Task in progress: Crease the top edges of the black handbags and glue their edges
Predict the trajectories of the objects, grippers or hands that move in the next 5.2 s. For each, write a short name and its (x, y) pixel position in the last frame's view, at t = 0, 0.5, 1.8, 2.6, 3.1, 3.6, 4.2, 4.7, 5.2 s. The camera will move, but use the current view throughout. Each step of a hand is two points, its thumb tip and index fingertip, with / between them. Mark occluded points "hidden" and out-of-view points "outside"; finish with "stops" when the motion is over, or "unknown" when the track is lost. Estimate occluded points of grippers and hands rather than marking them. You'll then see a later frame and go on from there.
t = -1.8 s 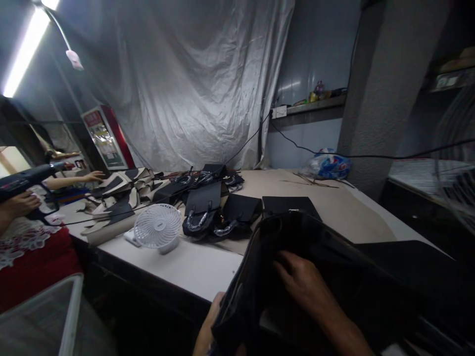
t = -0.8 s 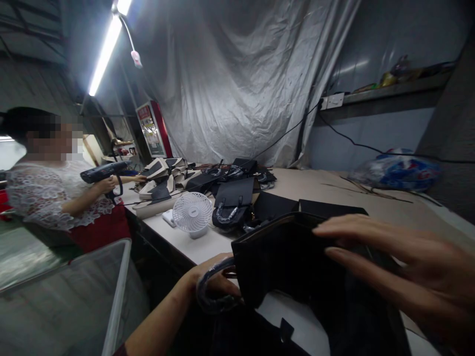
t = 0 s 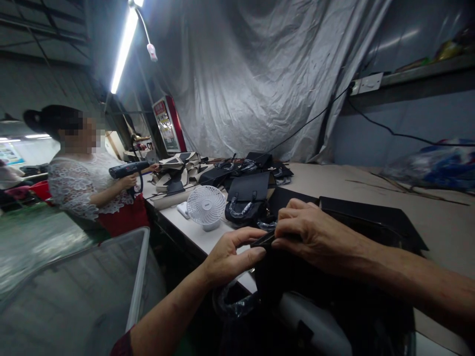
black handbag: (327, 292) (316, 291) (337, 290) (344, 290) (341, 288) (345, 284) (344, 284) (349, 282) (349, 287)
left hand: (265, 253)/(272, 237) (263, 250)/(272, 239) (277, 240)/(282, 231) (284, 237)/(289, 238) (283, 235)/(287, 238) (310, 225)/(303, 229) (311, 226)/(304, 230) (327, 219)/(326, 221) (331, 223)/(336, 225)
right hand: (273, 241)/(289, 249) (272, 237)/(289, 249) (296, 225)/(305, 234) (327, 217)/(313, 212) (326, 217)/(318, 223) (334, 217)/(327, 216) (339, 215)/(338, 223) (357, 217)/(346, 216) (363, 219)/(352, 217)

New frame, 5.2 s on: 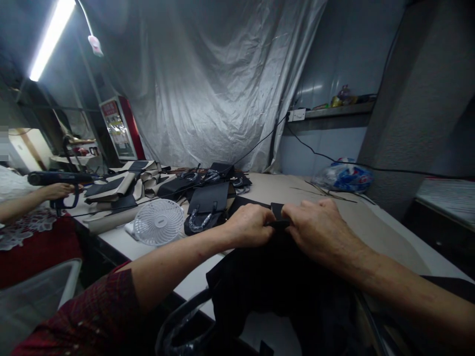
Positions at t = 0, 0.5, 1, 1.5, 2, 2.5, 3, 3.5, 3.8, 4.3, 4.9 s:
black handbag: (286, 287) (291, 288) (297, 291) (298, 290) (283, 279) (296, 273) (292, 270) (291, 270) (287, 269) stops
left hand: (271, 229)/(276, 230) (289, 227)/(286, 227) (295, 228)/(291, 229) (296, 234)/(298, 230) (258, 217)/(256, 220) (269, 222)/(276, 204) (272, 212)/(269, 207) (271, 209)/(267, 212) (268, 209)/(267, 211) stops
right hand: (293, 223)/(286, 222) (296, 223)/(291, 224) (313, 229)/(307, 226) (312, 226)/(308, 222) (345, 216)/(347, 211) (352, 256)/(359, 242) (351, 250)/(348, 242) (339, 236)/(338, 234) (336, 233)/(331, 229) (333, 230)/(330, 230) (306, 218)/(301, 219)

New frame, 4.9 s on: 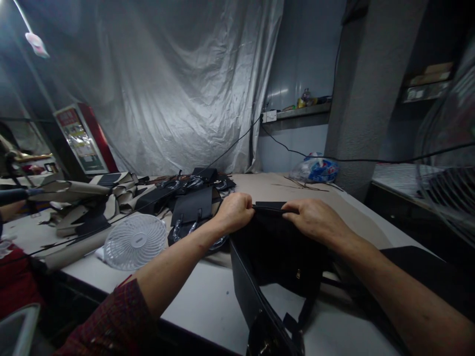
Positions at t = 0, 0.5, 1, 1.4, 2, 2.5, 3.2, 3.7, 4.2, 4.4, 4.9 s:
black handbag: (275, 269) (275, 270) (288, 278) (293, 276) (293, 275) (294, 275) (288, 273) (279, 270) stops
left hand: (249, 210)/(250, 214) (250, 212)/(248, 213) (238, 240)/(238, 219) (247, 227)/(247, 221) (257, 220)/(256, 222) (251, 221)/(252, 224) (248, 221)/(249, 225) (248, 227)/(242, 223) (238, 221)/(238, 224) stops
right hand: (288, 215)/(284, 216) (266, 213)/(267, 217) (283, 225)/(285, 231) (283, 225)/(286, 230) (276, 221)/(277, 226) (275, 223)/(276, 228) (265, 218)/(266, 224) (256, 216)/(257, 220) (252, 217)/(248, 221) (249, 217)/(242, 218) (249, 218)/(246, 222)

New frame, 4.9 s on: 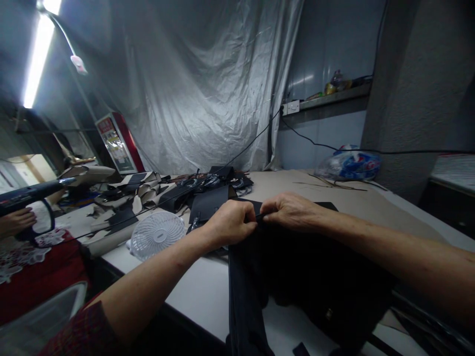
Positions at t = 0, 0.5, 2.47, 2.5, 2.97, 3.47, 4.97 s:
black handbag: (304, 282) (296, 284) (332, 227) (328, 225) (260, 293) (247, 329) (289, 305)
left hand: (253, 225)/(252, 224) (240, 233)/(242, 226) (206, 233)/(200, 214) (211, 244)/(203, 219) (182, 269)/(190, 264) (219, 258)/(215, 266) (246, 247)/(252, 234)
right hand: (268, 220)/(264, 224) (268, 225)/(267, 230) (352, 221)/(324, 242) (350, 228)/(323, 247) unknown

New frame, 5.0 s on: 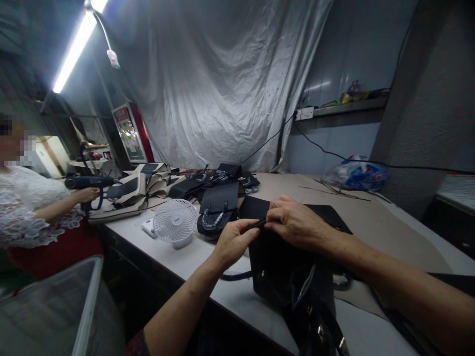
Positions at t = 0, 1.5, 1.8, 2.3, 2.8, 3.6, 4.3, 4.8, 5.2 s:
black handbag: (293, 277) (299, 261) (298, 260) (296, 260) (299, 259) (301, 263) (306, 264) (310, 267) (311, 266)
left hand: (260, 231)/(265, 222) (260, 225)/(260, 230) (269, 225)/(268, 221) (272, 221)/(273, 219) (280, 220)/(284, 217) (296, 215)/(294, 216) (299, 217)/(303, 212) (302, 216)/(308, 211) (305, 215)/(307, 213)
right hand: (266, 224)/(273, 231) (290, 212)/(294, 216) (289, 211)/(292, 216) (291, 212)/(293, 215) (308, 212)/(308, 217) (316, 213)/(311, 216) (318, 214)/(316, 214) (331, 220)/(333, 222) (330, 218)/(330, 225)

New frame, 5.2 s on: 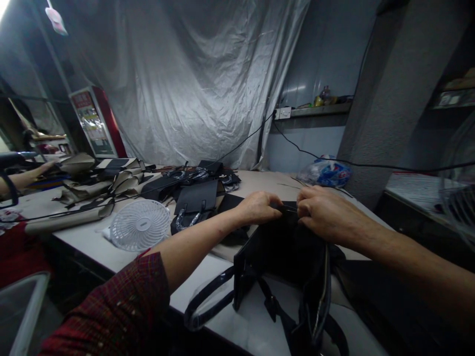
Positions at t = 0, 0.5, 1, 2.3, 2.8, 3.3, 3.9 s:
black handbag: (286, 269) (305, 281) (305, 281) (306, 276) (287, 277) (315, 285) (331, 291)
left hand: (281, 215)/(283, 212) (274, 219)/(279, 217) (272, 222)/(275, 217) (271, 221)/(273, 217) (255, 215)/(257, 216) (265, 219)/(269, 193) (289, 219)/(295, 215)
right hand: (305, 217)/(304, 225) (315, 222)/(312, 230) (301, 219)/(301, 224) (294, 216)/(295, 222) (340, 229)/(333, 216) (362, 313)/(367, 264) (376, 301)/(352, 269)

